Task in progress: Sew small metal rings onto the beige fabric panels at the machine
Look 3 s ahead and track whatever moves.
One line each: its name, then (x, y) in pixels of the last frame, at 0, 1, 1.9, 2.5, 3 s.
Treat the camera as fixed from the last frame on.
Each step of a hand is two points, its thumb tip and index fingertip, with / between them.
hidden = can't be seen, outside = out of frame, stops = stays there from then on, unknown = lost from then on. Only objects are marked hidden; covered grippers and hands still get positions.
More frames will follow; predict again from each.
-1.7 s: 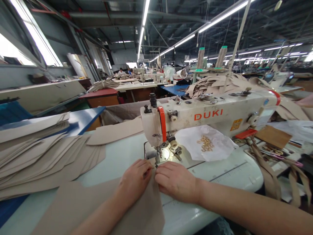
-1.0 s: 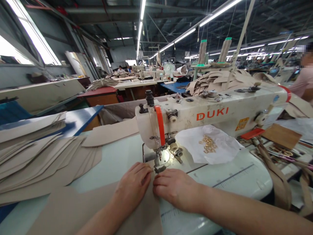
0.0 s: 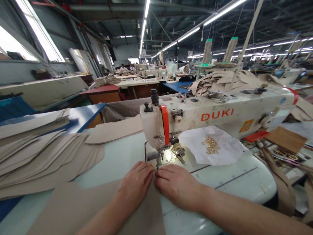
beige fabric panel: (100, 211) (115, 195) (119, 182) (115, 190) (119, 186)
left hand: (152, 171)/(156, 174) (160, 161)/(164, 163) (160, 158)/(163, 158) (157, 164)/(162, 159) (158, 161)/(162, 158)
right hand: (157, 188)/(158, 187) (165, 173)/(165, 172) (165, 169)/(165, 167) (165, 179)/(165, 176) (165, 175)/(166, 174)

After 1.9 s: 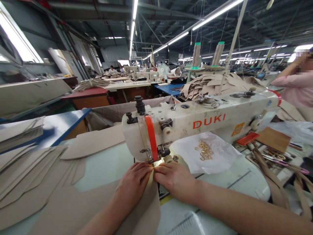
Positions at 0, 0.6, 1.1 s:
beige fabric panel: (100, 209) (95, 220) (100, 213)
left hand: (151, 172)/(155, 171) (148, 179)/(154, 171) (149, 175)/(154, 170)
right hand: (157, 183)/(157, 181) (157, 195)/(157, 192) (158, 191)/(159, 189)

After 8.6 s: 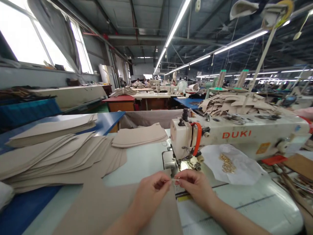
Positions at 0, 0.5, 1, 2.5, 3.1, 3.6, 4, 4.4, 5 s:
small gold metal ring: (177, 181) (176, 179) (176, 178) (175, 184) (172, 186) (173, 185) (175, 186) (176, 186) (173, 187)
small beige fabric tab: (172, 180) (172, 179) (173, 180) (172, 188) (171, 189) (173, 188) (173, 188) (174, 189) (177, 187)
left hand: (169, 182)/(170, 188) (170, 181)/(169, 186) (169, 184)/(170, 190) (179, 186)/(174, 187) (172, 191)/(167, 191) (173, 187)/(169, 185) (177, 187)/(169, 185) (174, 188)/(169, 188) (165, 191)/(168, 175)
right hand: (176, 182)/(175, 180) (180, 179)/(176, 177) (179, 181)/(175, 179) (175, 186)/(178, 185) (177, 189)/(178, 194) (176, 185)/(180, 188) (175, 186)/(180, 189) (176, 188)/(177, 190) (178, 188)/(180, 189)

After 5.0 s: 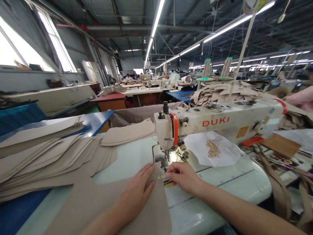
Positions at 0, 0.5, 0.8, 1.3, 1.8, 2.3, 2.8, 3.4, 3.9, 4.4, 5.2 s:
beige fabric panel: (112, 206) (115, 211) (115, 211) (117, 208) (117, 206) (119, 201) (120, 199) (121, 198) (121, 199) (118, 204) (134, 179)
small beige fabric tab: (164, 176) (160, 173) (162, 169) hidden hidden hidden hidden hidden hidden hidden hidden
left hand: (153, 182)/(156, 167) (158, 177)/(160, 178) (159, 174)/(162, 179) (159, 174)/(161, 178) (159, 174)/(162, 178) (160, 172)/(162, 176) (160, 171)/(163, 175) (160, 172)/(162, 176) (161, 171)/(163, 175) (160, 172)/(164, 174) (168, 157)/(169, 160)
right hand: (165, 177)/(167, 178) (162, 175)/(163, 177) (162, 172)/(165, 177) (174, 187)/(171, 186) (166, 194)/(166, 193) (166, 196)/(167, 195) (166, 194)/(167, 195) (166, 192)/(166, 193) (165, 192)/(166, 192) (165, 185)/(165, 184) (171, 169)/(171, 168)

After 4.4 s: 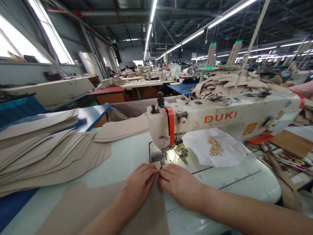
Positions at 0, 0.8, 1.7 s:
beige fabric panel: (107, 210) (125, 182) (124, 188)
left hand: (155, 173)/(160, 175) (165, 157)/(167, 159) (160, 165)/(165, 160)
right hand: (161, 187)/(161, 185) (169, 169)/(169, 167) (168, 176)/(169, 175)

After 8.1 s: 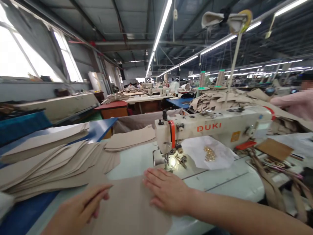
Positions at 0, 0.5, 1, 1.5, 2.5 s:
beige fabric panel: (120, 206) (137, 181) (139, 179) stops
small gold metal ring: hidden hidden (202, 147) (197, 152) (158, 168)
right hand: (148, 205)/(143, 183) (207, 151)/(204, 151) (203, 148)/(203, 150) (199, 153)/(195, 154) (157, 171)/(158, 170)

